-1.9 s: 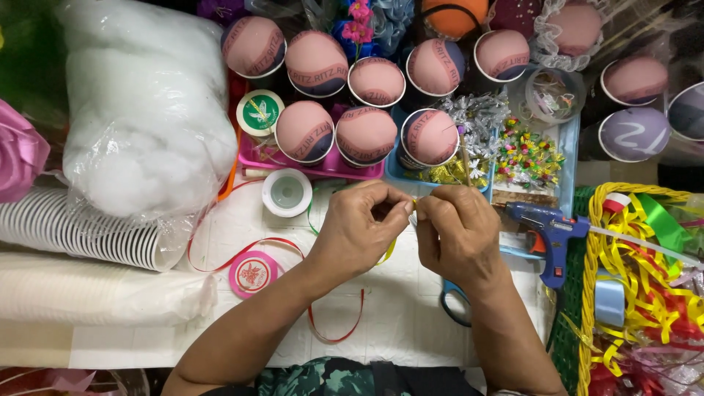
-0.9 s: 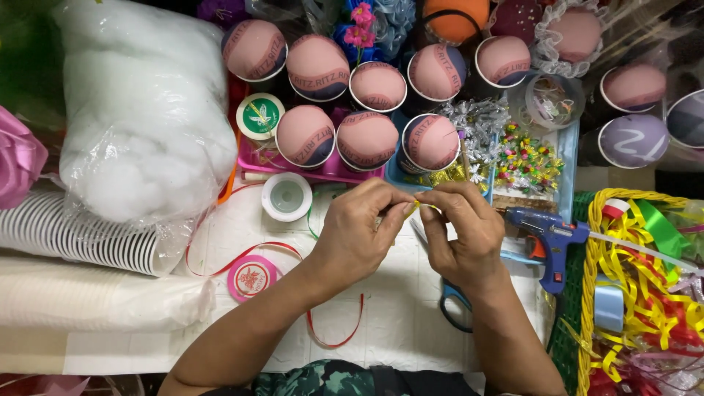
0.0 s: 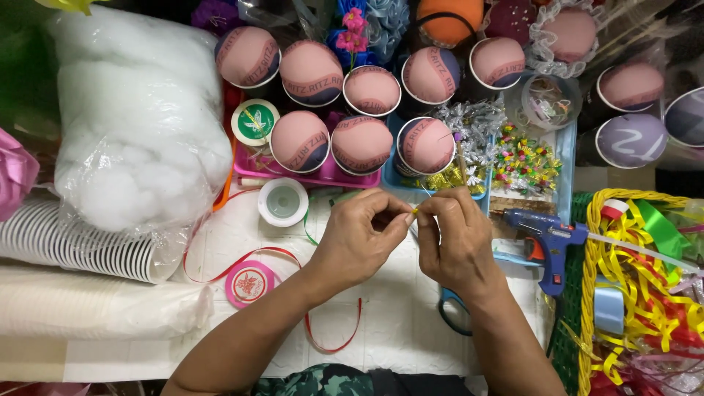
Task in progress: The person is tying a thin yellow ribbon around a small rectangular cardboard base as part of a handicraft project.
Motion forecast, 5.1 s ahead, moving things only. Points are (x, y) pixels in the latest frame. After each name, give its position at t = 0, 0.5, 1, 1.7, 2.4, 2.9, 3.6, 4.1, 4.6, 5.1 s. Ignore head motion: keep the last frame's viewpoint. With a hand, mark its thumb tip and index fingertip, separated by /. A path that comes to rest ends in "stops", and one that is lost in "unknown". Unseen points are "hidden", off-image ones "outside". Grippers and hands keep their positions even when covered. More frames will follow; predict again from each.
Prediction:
thin yellow ribbon: (415, 211) (411, 210) (408, 203) (402, 219) (417, 212) (419, 211) (411, 205) (408, 221) (419, 212) (414, 208)
left hand: (407, 215)/(412, 212) (404, 214)/(408, 216) (395, 205)/(402, 210) (401, 207)/(412, 204) (413, 219)/(417, 209) (410, 217)/(417, 218) (405, 207)/(412, 209) (408, 210)/(417, 210) (412, 216)/(416, 215) (409, 211)/(414, 215)
right hand: (426, 208)/(421, 213) (423, 210)/(419, 212) (414, 204)/(406, 209) (430, 205)/(415, 197) (433, 206)/(427, 208) (430, 208)/(424, 211) (421, 207)/(412, 211) (426, 205)/(417, 205) (430, 207)/(427, 210) (427, 212)/(421, 217)

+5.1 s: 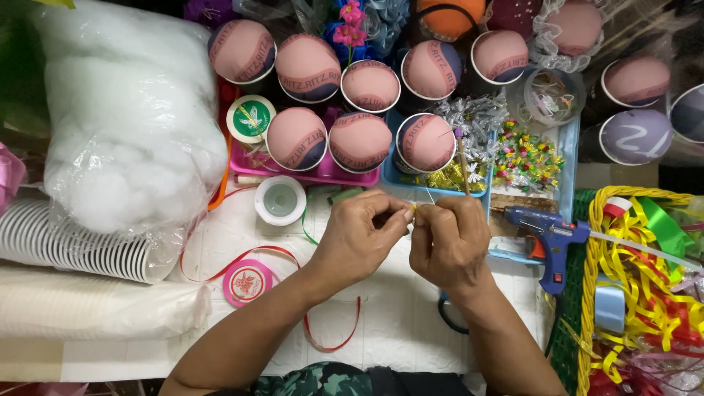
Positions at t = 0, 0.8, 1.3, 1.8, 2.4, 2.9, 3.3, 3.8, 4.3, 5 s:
thin yellow ribbon: (412, 207) (406, 219) (404, 214) (405, 215) (404, 223) stops
left hand: (407, 209)/(413, 213) (406, 205)/(418, 203) (403, 202)/(414, 199) (405, 204)/(416, 202) (406, 207)/(423, 211) (406, 209)/(419, 212) stops
right hand: (426, 210)/(420, 215) (433, 207)/(422, 199) (431, 209)/(422, 198) (433, 218)/(427, 227) (452, 222)/(435, 217) (438, 217)/(432, 210) (447, 211)/(434, 212) (434, 216)/(423, 219) stops

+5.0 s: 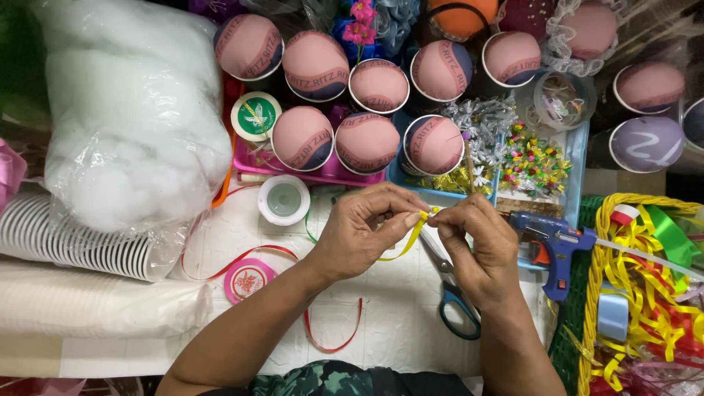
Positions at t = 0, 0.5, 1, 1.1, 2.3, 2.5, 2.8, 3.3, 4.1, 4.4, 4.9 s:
thin yellow ribbon: (416, 230) (415, 230) (401, 238) (397, 239) (387, 238) (388, 238) (387, 238) (387, 239) (388, 222) (386, 219) (383, 218)
left hand: (416, 216)/(426, 212) (416, 217)/(424, 213) (399, 225)/(405, 226) (395, 228)/(399, 230) (385, 226)/(392, 226) (388, 227)/(395, 226) (388, 227)/(394, 227) (387, 229)/(393, 228) (382, 224)/(381, 230) (380, 221)/(378, 225) (378, 224)/(377, 222)
right hand: (442, 219)/(429, 222) (437, 222)/(427, 222) (417, 222)/(413, 227) (416, 226)/(409, 232) (412, 228)/(407, 231) (408, 229)/(402, 234) (406, 228)/(399, 231) (405, 228)/(399, 233) (395, 223)/(391, 227) (394, 220)/(388, 225) (394, 220)/(384, 224)

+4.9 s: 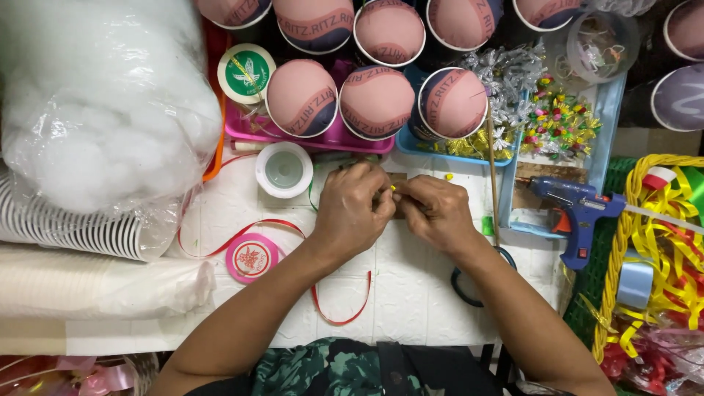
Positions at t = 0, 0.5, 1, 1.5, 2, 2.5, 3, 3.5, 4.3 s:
thin yellow ribbon: (393, 188) (394, 190) (393, 189) (393, 190) (393, 190) (391, 186) (390, 206) (403, 214) (401, 198)
sewing needle with white thread: hidden hidden hidden hidden hidden hidden hidden (411, 203) (438, 199)
left hand: (387, 194)/(386, 192) (387, 197)/(385, 199) (387, 196)/(386, 198) (388, 197)/(384, 197) (389, 198)/(386, 199) (388, 194)/(385, 192) (393, 190)/(394, 196) (399, 207)/(402, 210) (393, 200)/(395, 205)
right hand: (405, 190)/(394, 195) (404, 192)/(393, 194) (404, 192)/(395, 194) (404, 194)/(395, 194) (403, 195)/(398, 196) (408, 191)/(400, 181) (434, 175)/(422, 168) (415, 200)/(415, 213) (498, 178)/(486, 185)

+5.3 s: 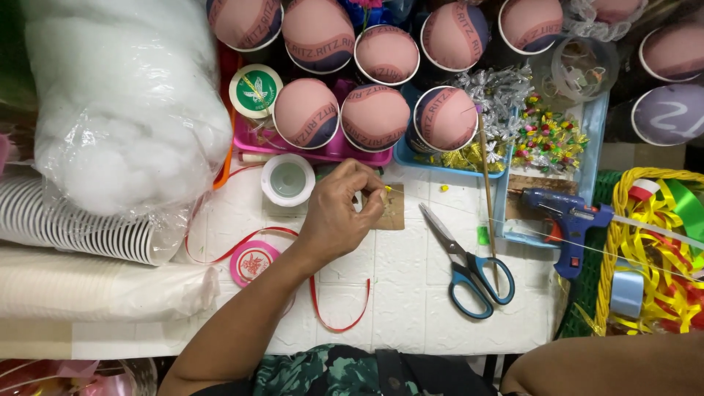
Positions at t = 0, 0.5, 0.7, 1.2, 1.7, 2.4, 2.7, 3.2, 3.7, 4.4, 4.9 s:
thin yellow ribbon: (388, 189) (386, 187) (387, 187) (408, 216) (414, 225) (418, 221) (416, 219) (406, 235) (406, 230) stops
left hand: (379, 192)/(381, 196) (379, 191)/(380, 193) (379, 190)/(380, 191) (403, 210)/(406, 215) (409, 219)/(414, 223) (413, 225)/(420, 225) (408, 222)/(418, 224) (404, 216)/(415, 216) stops

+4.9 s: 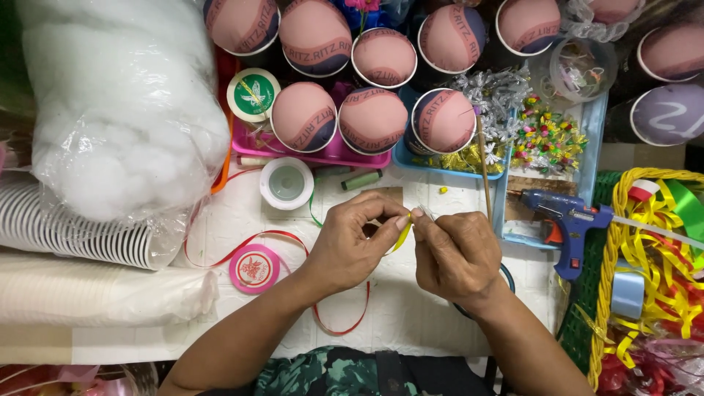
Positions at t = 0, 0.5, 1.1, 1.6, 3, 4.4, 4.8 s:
thin yellow ribbon: (404, 231) (408, 226) (402, 243) (410, 251) (403, 240) stops
right hand: (430, 219)/(414, 226) (423, 213)/(414, 212) (428, 216)/(417, 225) (419, 216)/(415, 225) (431, 219)/(412, 215) (421, 222)/(417, 226) (444, 215)/(438, 221)

